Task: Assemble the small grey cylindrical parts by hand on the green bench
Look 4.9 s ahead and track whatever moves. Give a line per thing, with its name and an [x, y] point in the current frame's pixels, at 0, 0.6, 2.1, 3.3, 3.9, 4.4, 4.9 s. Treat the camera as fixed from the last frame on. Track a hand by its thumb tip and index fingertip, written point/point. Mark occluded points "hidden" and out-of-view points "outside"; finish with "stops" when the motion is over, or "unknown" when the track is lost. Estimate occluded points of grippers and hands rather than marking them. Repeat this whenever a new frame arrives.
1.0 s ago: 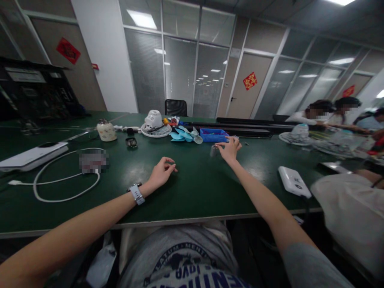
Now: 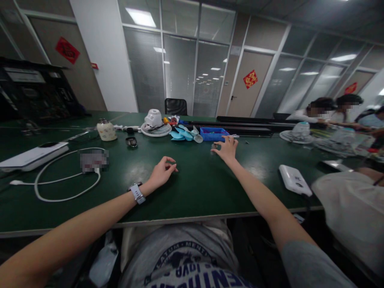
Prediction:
small grey metal cylinder: hidden [230, 149] [184, 170] [227, 150] stops
left hand: [177, 165]/[174, 162] [177, 165]/[175, 163] [179, 159]/[171, 154] [181, 172]/[173, 163] [171, 159]/[172, 159] [170, 161]/[173, 161] [171, 161]/[174, 161]
right hand: [213, 148]/[216, 143] [223, 152]/[230, 142] [184, 175]/[183, 163] [179, 180]/[179, 172] [223, 141]/[223, 141] [230, 144]/[229, 144] [227, 147]/[229, 146]

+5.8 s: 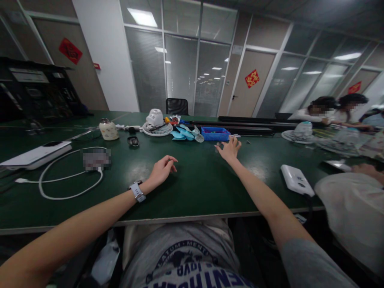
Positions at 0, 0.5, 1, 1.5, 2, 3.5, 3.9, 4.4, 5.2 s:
small grey metal cylinder: [218, 147] [205, 153] [185, 171] [186, 170] [206, 148] [216, 149] stops
left hand: [173, 161]/[177, 162] [174, 161]/[177, 162] [184, 164]/[183, 157] [181, 160]/[178, 155] [182, 173]/[180, 166] [168, 166]/[169, 169] [168, 167]/[170, 171] stops
right hand: [217, 144]/[222, 144] [207, 150]/[209, 148] [185, 171]/[186, 164] [184, 173]/[186, 165] [205, 149]/[207, 143] [187, 163]/[185, 161] [221, 141]/[221, 141] [219, 143]/[220, 143] [227, 147]/[232, 147]

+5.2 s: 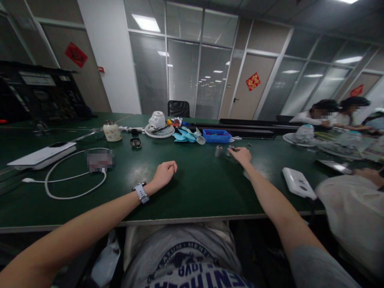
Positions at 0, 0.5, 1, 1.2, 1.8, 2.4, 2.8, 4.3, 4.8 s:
small grey metal cylinder: [230, 152] [196, 164] [193, 167] [194, 168] [192, 170] [225, 146] [227, 152] stops
left hand: [172, 169]/[175, 173] [180, 164]/[184, 160] [193, 163]/[192, 154] [194, 164]/[191, 155] [184, 165]/[177, 156] [184, 174]/[179, 166] [184, 173]/[179, 165] [172, 164]/[173, 161] [173, 164]/[174, 162]
right hand: [229, 149]/[234, 150] [196, 163]/[199, 161] [192, 170]/[192, 165] [190, 171]/[191, 168] [189, 175]/[198, 171] [220, 146]/[227, 149] [225, 151]/[233, 149] [230, 147]/[230, 147] [217, 147]/[222, 144]

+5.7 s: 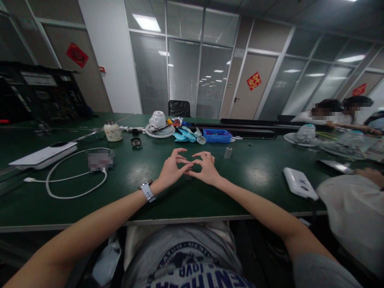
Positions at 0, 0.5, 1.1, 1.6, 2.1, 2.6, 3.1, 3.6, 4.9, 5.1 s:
small grey metal cylinder: [188, 170] [189, 171] [215, 152] stops
small grey metal cylinder: [228, 152] [228, 152] [228, 152] [228, 152] [228, 152] [228, 152] [229, 152] [191, 170] [225, 154] [229, 153]
left hand: [193, 165]/[187, 151] [184, 160]/[176, 151] [183, 170]/[178, 163] [174, 159]/[172, 160] [175, 160]/[173, 161] [176, 161]/[174, 161] [176, 162]/[175, 162] [190, 166]/[186, 159] [180, 164]/[178, 162] [175, 159]/[173, 160]
right hand: [186, 173]/[190, 167] [185, 174]/[191, 168] [214, 148]/[220, 148] [181, 175]/[179, 171] [212, 144]/[212, 145] [219, 144]/[219, 145] [224, 152]/[230, 144] [186, 178]/[185, 155] [216, 149]/[222, 137] [184, 172]/[181, 166]

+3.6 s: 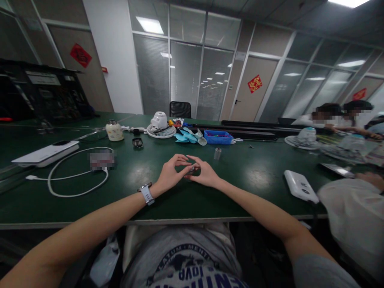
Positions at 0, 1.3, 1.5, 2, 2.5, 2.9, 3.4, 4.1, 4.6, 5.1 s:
small grey metal cylinder: [217, 154] [217, 154] [217, 154] [217, 154] [217, 154] [217, 154] [217, 154] [193, 170] [192, 169] [217, 145]
small grey metal cylinder: [193, 170] [227, 156] [230, 154] [230, 154] [230, 154] [230, 154] [229, 150] [231, 147] stops
left hand: [191, 167]/[188, 160] [181, 165]/[179, 162] [176, 160]/[174, 161] [177, 161]/[175, 162] [178, 162]/[176, 163] [178, 162]/[177, 163] [178, 164]/[177, 164] [191, 166]/[191, 158] [184, 169]/[180, 164] [185, 175]/[184, 169]
right hand: [187, 178]/[187, 155] [218, 150]/[223, 139] [185, 173]/[182, 166] [227, 145]/[225, 142] [232, 147]/[231, 145] [227, 154]/[228, 148] [224, 144]/[227, 139] [184, 178]/[186, 161] [187, 179]/[188, 165] [213, 149]/[216, 144]

